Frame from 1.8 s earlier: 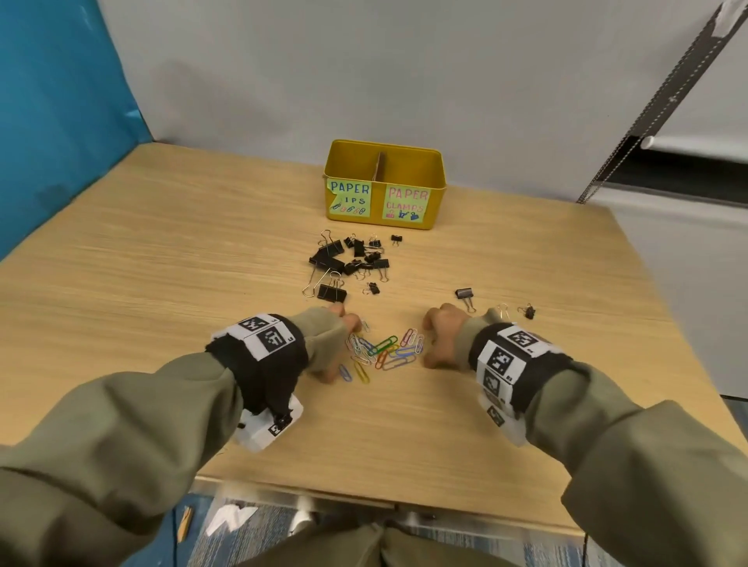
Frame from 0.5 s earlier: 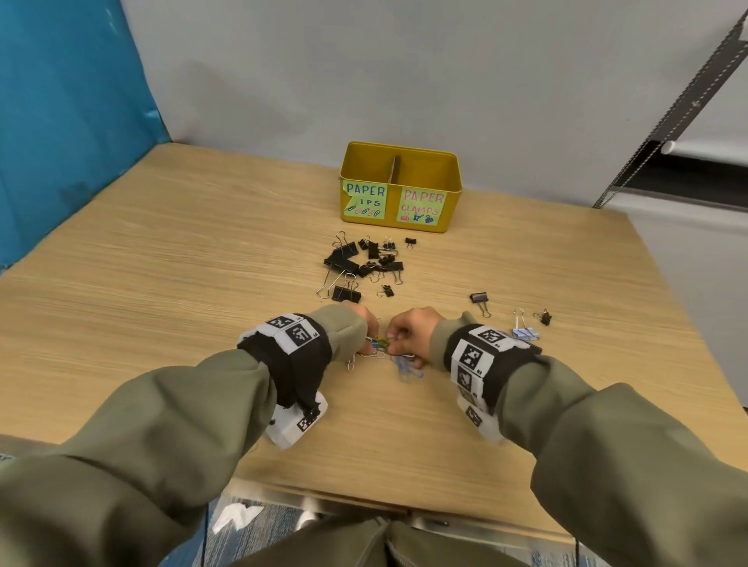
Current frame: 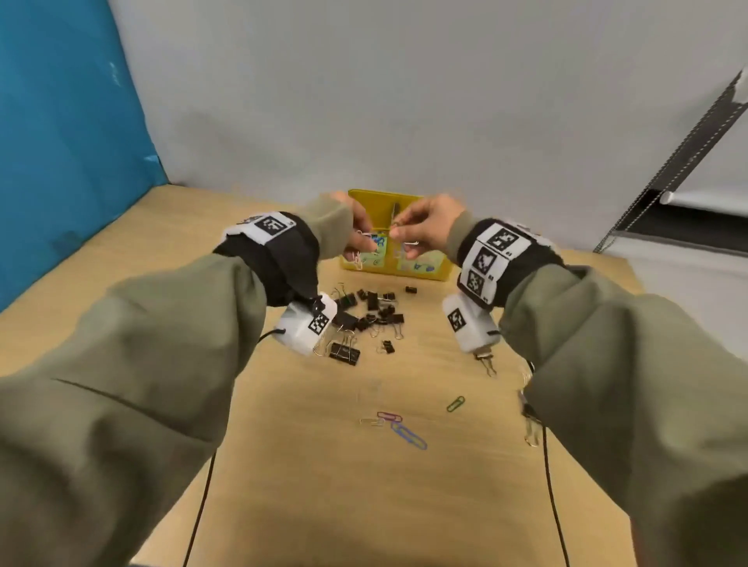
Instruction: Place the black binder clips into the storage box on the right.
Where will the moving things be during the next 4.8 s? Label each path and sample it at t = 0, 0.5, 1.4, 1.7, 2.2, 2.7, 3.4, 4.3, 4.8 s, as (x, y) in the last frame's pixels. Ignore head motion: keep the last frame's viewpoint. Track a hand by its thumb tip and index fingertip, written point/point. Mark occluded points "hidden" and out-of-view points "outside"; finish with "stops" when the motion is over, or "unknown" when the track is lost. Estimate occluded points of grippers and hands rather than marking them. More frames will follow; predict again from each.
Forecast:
large blue paper clip: (409, 436) (409, 436) (409, 436) (409, 436) (409, 436) (409, 436) (407, 442) (397, 403) hidden
green paper clip: (456, 403) (456, 403) hidden hidden hidden hidden (450, 398) (446, 372) (397, 179)
left hand: (371, 251)/(369, 240) (354, 189)/(352, 198) (355, 393)/(359, 390) (360, 393)/(359, 385) (361, 419)/(361, 403) (365, 419)/(358, 404) (387, 427)/(405, 415) (386, 402)/(386, 390) unknown
right hand: (392, 242)/(397, 233) (378, 188)/(375, 189) (404, 388)/(379, 391) (374, 395)/(381, 389) (395, 408)/(395, 411) (384, 419)/(387, 413) (457, 407)/(448, 390) (446, 381)/(447, 376) (391, 188)/(397, 188)

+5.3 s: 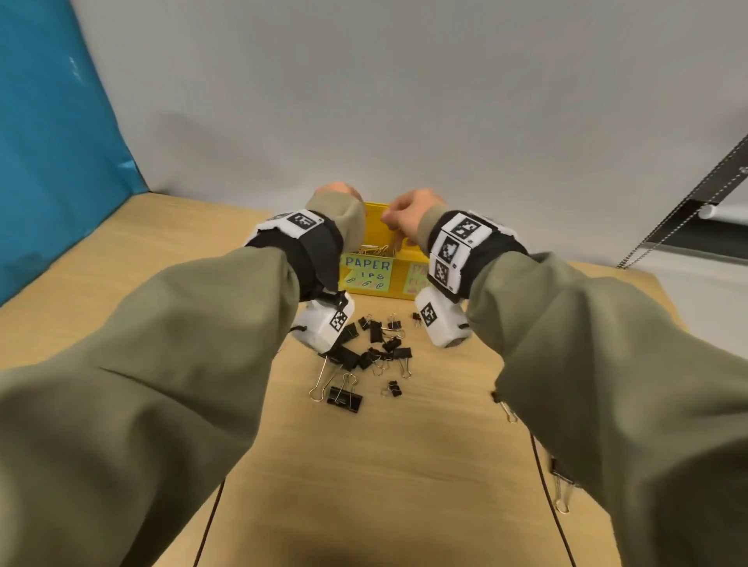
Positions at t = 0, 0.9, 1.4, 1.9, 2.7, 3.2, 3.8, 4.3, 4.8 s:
bunch of black binder clips: (392, 341) (401, 345) (417, 320) hidden hidden hidden hidden hidden hidden
bunch of black binder clips: (348, 333) hidden hidden hidden (395, 285) hidden hidden hidden hidden
few black binder clips: hidden hidden (396, 356) (396, 356) (405, 352) (449, 227) (409, 245) stops
large black binder clip: (345, 399) (345, 399) (345, 399) (345, 399) (345, 399) (345, 399) (345, 399) (358, 398) (409, 373)
large black binder clip: (342, 357) (342, 357) (342, 357) (342, 357) (342, 357) (342, 357) (342, 357) (348, 384) (364, 355)
left hand: (353, 223)/(354, 217) (371, 362)/(373, 337) (367, 346)/(367, 335) (378, 319)/(379, 313) (393, 282)/(397, 267) (398, 279)/(394, 271) (339, 342)/(356, 327) (339, 410)/(387, 350) (358, 367)/(367, 352)
right hand: (381, 215)/(380, 220) (410, 362)/(402, 352) (425, 328)/(423, 322) (451, 231)/(434, 229) (399, 374)/(394, 352) (441, 239)/(434, 226) (362, 445)/(360, 379) (359, 404)/(360, 375) (414, 374)/(415, 363)

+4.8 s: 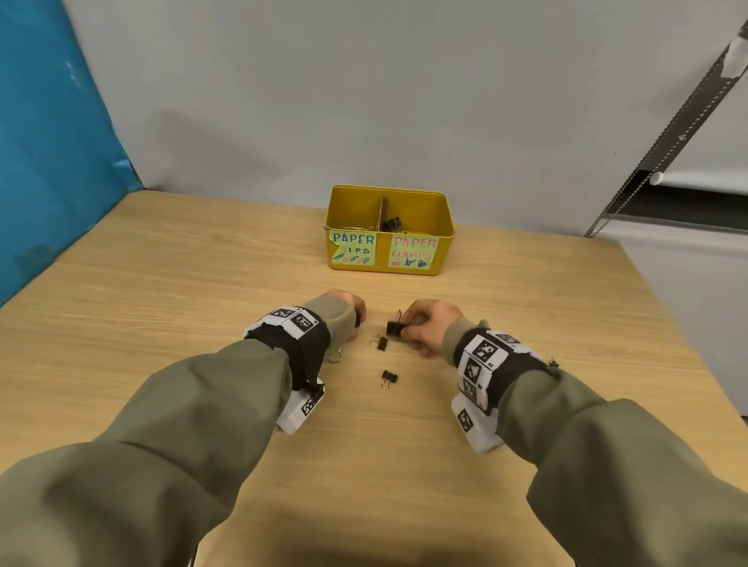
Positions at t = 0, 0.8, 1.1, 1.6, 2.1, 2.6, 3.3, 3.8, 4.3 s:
small black binder clip: (389, 376) (389, 376) (389, 376) (400, 296) (411, 213) hidden hidden hidden hidden
medium black binder clip: (481, 348) (481, 348) (481, 348) (466, 361) (434, 227) hidden hidden hidden hidden
small black binder clip: (553, 365) (553, 365) (553, 365) (553, 365) (553, 365) (553, 365) (485, 287) (437, 232) hidden
light blue binder clip: (533, 388) (533, 388) (533, 388) (533, 388) (533, 388) (533, 388) (504, 394) hidden hidden
black binder clip with silver handles: (539, 405) (539, 405) (539, 405) (539, 405) (539, 405) (539, 405) (498, 408) (417, 359) (378, 321)
left hand: (350, 330)/(359, 319) (437, 215)/(434, 177) (413, 377)/(430, 330) (395, 381)/(402, 374) (415, 226)/(422, 214) (510, 315)/(502, 285) (506, 413)/(502, 383) (409, 354)/(418, 347) (423, 200)/(415, 188)
right hand: (401, 332)/(402, 323) (491, 279)/(485, 266) (482, 369)/(481, 327) (465, 367)/(456, 362) (444, 203)/(440, 181) (539, 336)/(517, 313) (506, 365)/(514, 364) (433, 235)/(431, 229) (425, 210)/(422, 207)

